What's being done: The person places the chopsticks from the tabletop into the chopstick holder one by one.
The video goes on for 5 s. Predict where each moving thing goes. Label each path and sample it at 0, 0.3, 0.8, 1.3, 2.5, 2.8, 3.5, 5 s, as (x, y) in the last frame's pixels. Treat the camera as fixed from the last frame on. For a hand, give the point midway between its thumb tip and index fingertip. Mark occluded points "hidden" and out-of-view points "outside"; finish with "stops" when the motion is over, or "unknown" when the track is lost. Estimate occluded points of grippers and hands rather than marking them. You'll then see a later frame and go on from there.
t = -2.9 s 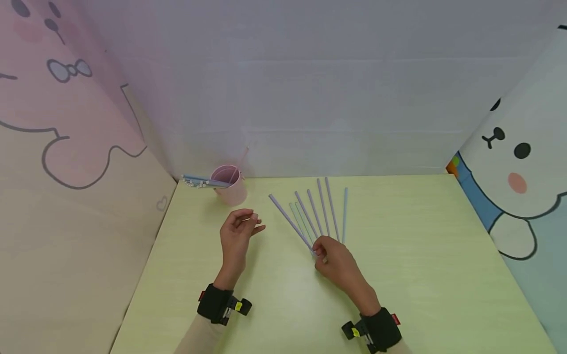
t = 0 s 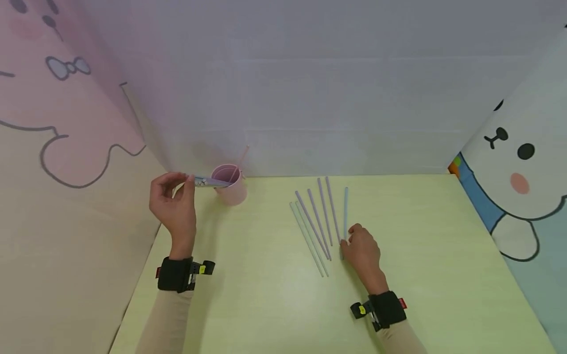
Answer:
light blue chopstick: (346, 223) (347, 222) (348, 225) (350, 228) (334, 220) (328, 219) (296, 229) (266, 229)
left hand: (185, 176) (181, 186) (189, 201) (195, 205) (238, 218) (249, 221) (270, 225) (242, 215)
right hand: (346, 238) (351, 241) (357, 248) (357, 249) (344, 246) (339, 245) (318, 255) (325, 249)

